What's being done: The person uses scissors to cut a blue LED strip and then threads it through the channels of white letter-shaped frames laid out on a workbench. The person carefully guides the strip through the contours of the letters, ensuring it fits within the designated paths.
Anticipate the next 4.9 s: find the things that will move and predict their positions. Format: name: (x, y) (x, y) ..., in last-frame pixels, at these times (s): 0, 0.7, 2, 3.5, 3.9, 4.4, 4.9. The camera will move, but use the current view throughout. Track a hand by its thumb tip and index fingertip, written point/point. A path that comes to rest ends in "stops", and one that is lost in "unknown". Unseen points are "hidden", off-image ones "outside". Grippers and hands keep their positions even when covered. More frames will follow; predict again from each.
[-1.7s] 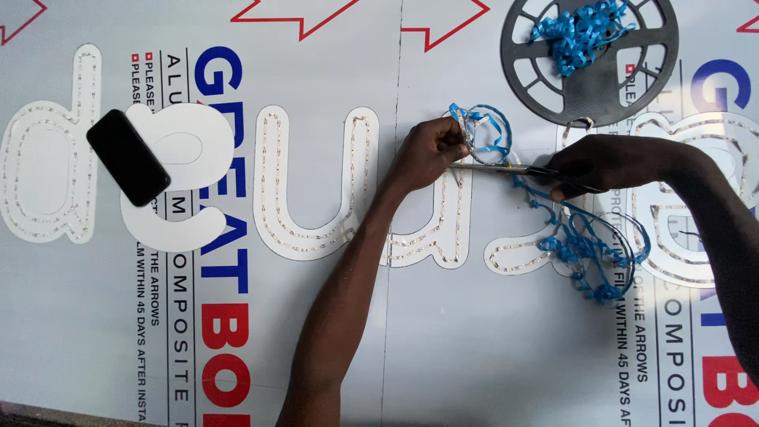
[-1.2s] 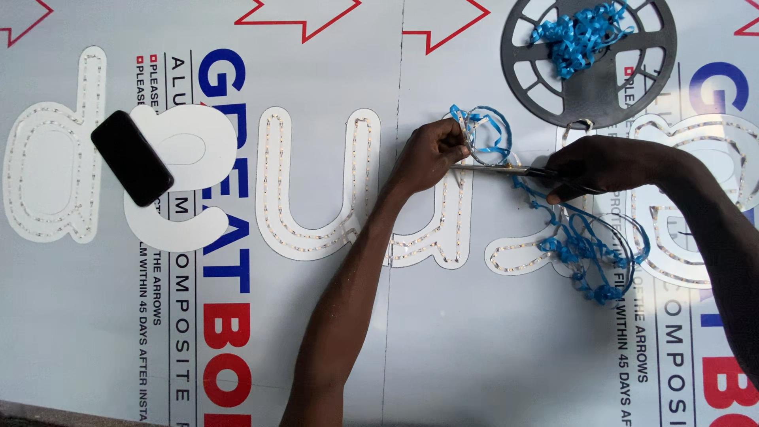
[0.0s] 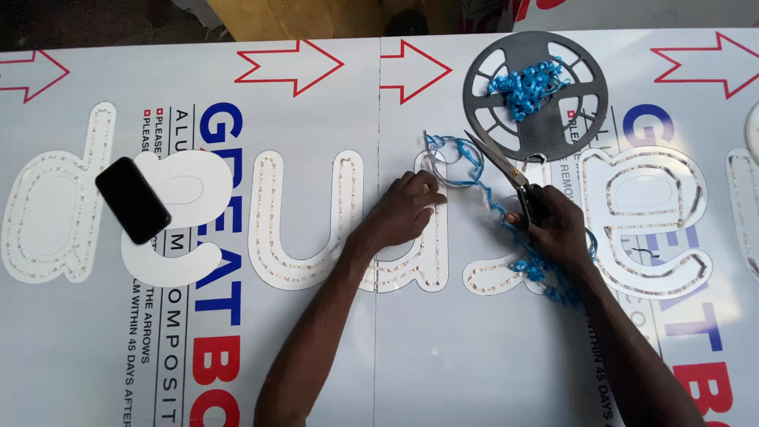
black-handled scissors: (518, 180) (518, 182) (517, 182) (449, 189) (376, 168) stops
thin flexible LED strip: (504, 216) (504, 216) (504, 216) (376, 285) (385, 289) (391, 300) (357, 345)
curly blue backing tape: (540, 268) (540, 268) (540, 268) (347, 331) (369, 348) (356, 388) outside
left hand: (428, 212)/(440, 207) (433, 203)/(433, 207) (440, 209)/(430, 201) (280, 287)/(285, 273) (294, 315)/(300, 312) (265, 307)/(274, 303) (172, 337)/(168, 336)
right hand: (507, 217)/(527, 207) (506, 217)/(524, 204) (508, 215)/(525, 202) (438, 257)/(457, 219) (381, 217)/(393, 196) (302, 357)/(297, 332) (419, 331)/(421, 324)

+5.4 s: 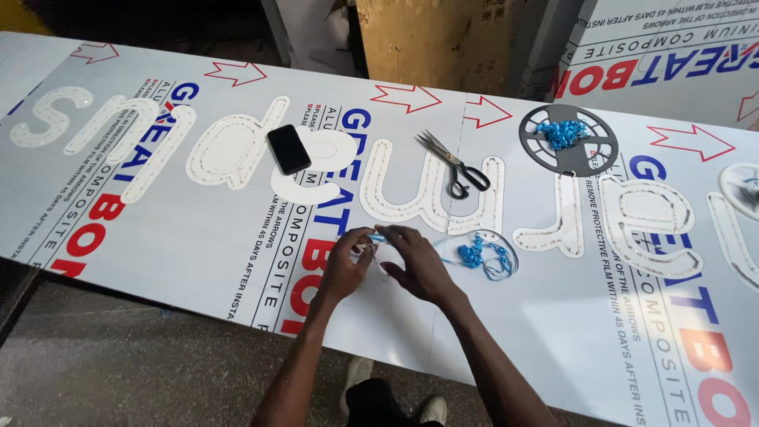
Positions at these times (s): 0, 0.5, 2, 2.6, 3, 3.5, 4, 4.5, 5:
thin flexible LED strip: (457, 244) (402, 231) (363, 200) (391, 215) (369, 207) (373, 211) (367, 207) (360, 207) (367, 211)
curly blue backing tape: (472, 253) (397, 214) (273, 167) (212, 118) (212, 118) (212, 118) (282, 161) (315, 187) (322, 194)
left hand: (371, 249)/(374, 233) (322, 218)/(320, 195) (181, 159)/(185, 156) (218, 207)/(235, 179) (318, 231)/(317, 220) (315, 216)/(317, 219) (304, 201)/(311, 197) (299, 194)/(303, 201) (222, 169)/(221, 159)
right hand: (382, 267)/(377, 230) (334, 215)/(327, 217) (417, 198)/(413, 189) (391, 215)/(404, 194) (331, 218)/(316, 205) (331, 212)/(327, 209) (322, 208)/(321, 206) (305, 206)/(307, 211) (343, 211)/(341, 207)

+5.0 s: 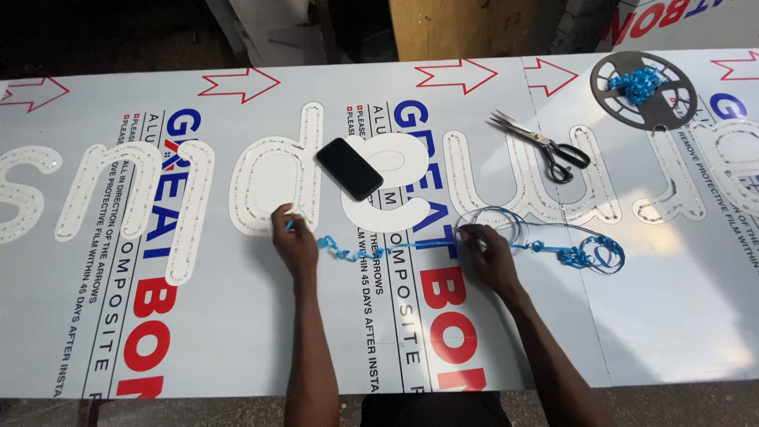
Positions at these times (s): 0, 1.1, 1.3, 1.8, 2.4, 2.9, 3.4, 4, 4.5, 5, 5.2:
thin flexible LED strip: (498, 231) (533, 208) (537, 213) (544, 214) (541, 217) (544, 216) (536, 216) (532, 219) (534, 220) (530, 213) (530, 213)
curly blue backing tape: (528, 248) (579, 254) (592, 252) (588, 250) (423, 240) (475, 247) (419, 218) (343, 215) (412, 228) (373, 237) (375, 230)
left hand: (296, 219)/(292, 207) (436, 242)/(433, 234) (460, 246)/(461, 244) (455, 228)/(457, 229) (390, 205)/(403, 207) (483, 260)/(483, 251) (405, 216)/(420, 222) (319, 201)/(327, 199) (421, 220)/(430, 216) (364, 248)/(363, 232) (369, 245)/(370, 228)
right hand: (466, 236)/(460, 232) (536, 224)/(540, 203) (540, 238)/(555, 214) (468, 262)/(462, 254) (525, 256)/(529, 236) (491, 254)/(480, 242) (481, 268)/(469, 264) (537, 258)/(531, 251) (414, 270)/(413, 240) (415, 241)/(405, 211) (387, 263)/(384, 210)

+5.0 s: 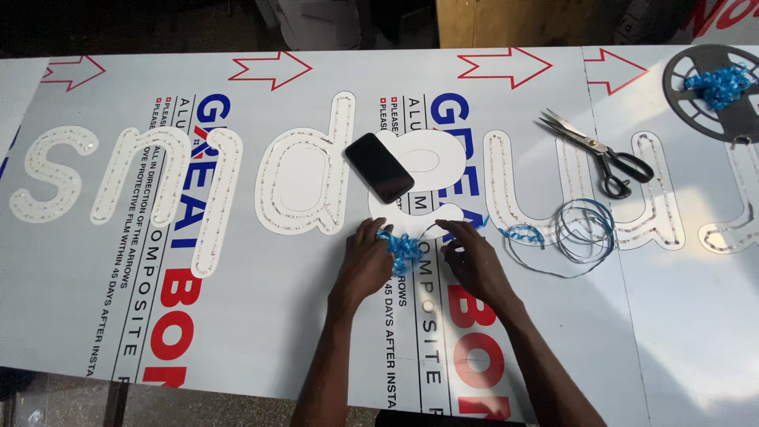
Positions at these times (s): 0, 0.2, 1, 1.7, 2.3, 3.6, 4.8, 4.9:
thin flexible LED strip: (579, 237) (579, 237) (588, 230) (594, 221) (567, 239) (581, 229) stops
curly blue backing tape: (402, 249) (405, 246) (427, 246) (465, 219) (629, 114) (623, 112) stops
left hand: (391, 255)/(391, 237) (397, 251)/(398, 233) (425, 241)/(434, 227) (446, 205)/(448, 198) (461, 214)/(464, 213) (430, 219)/(437, 216) (442, 236)/(448, 232) (438, 231)/(440, 224)
right hand: (446, 253)/(438, 221) (414, 273)/(415, 218) (437, 261)/(416, 219) (495, 184)/(493, 178) (586, 176)/(583, 160) (451, 264)/(446, 246) (472, 211)/(468, 206) (480, 214)/(475, 210)

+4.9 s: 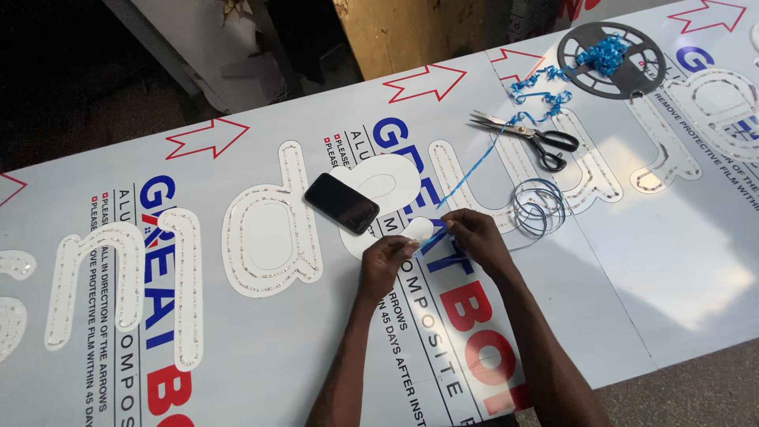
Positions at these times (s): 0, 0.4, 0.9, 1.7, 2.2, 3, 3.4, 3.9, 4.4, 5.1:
thin flexible LED strip: (537, 209) (528, 201) (563, 203) (558, 204) (554, 204) (552, 203) (546, 199) (539, 201) stops
black smartphone: (342, 204) (342, 204) (342, 204) (320, 206) (288, 204) stops
left hand: (413, 248)/(413, 241) (382, 234)/(375, 235) (407, 242)/(405, 239) (359, 225)/(364, 220) (314, 226)/(318, 222) (347, 211)/(334, 198) (343, 220)/(337, 205) (281, 215)/(271, 211) (331, 215)/(319, 200) (363, 220)/(339, 199)
right hand: (445, 221)/(440, 219) (532, 201)/(532, 191) (409, 254)/(398, 240) (423, 231)/(415, 226) (420, 232)/(411, 226) (382, 235)/(373, 226) (437, 203)/(434, 190) (426, 239)/(421, 247) (464, 209)/(462, 177) (374, 233)/(366, 234)

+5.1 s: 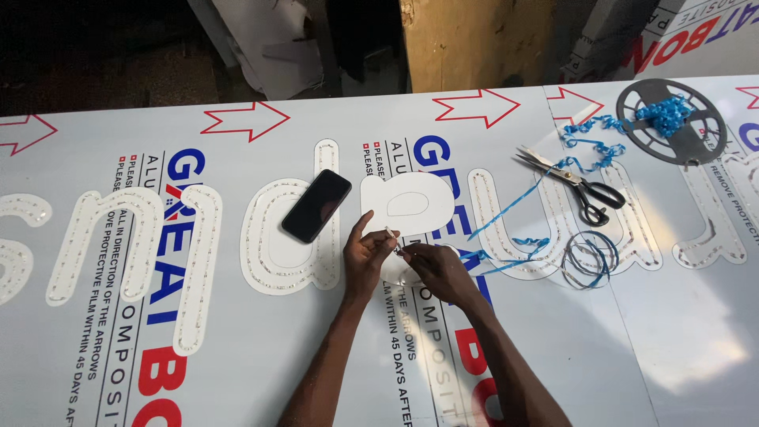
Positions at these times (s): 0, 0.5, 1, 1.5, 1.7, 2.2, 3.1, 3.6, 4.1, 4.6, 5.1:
left hand: (395, 241)/(373, 212) (383, 221)/(379, 211) (381, 219)/(384, 214) (384, 219)/(387, 217) (386, 221)/(389, 221) (380, 222)/(386, 220) (401, 244)/(397, 222) stops
right hand: (405, 257)/(396, 256) (423, 219)/(419, 222) (404, 222)/(400, 226) (401, 217)/(408, 223) (402, 218)/(407, 224) (402, 219)/(407, 226) (401, 219)/(408, 225) (417, 219)/(413, 218) (430, 200)/(429, 190) (426, 220)/(433, 205) (437, 211)/(437, 209)

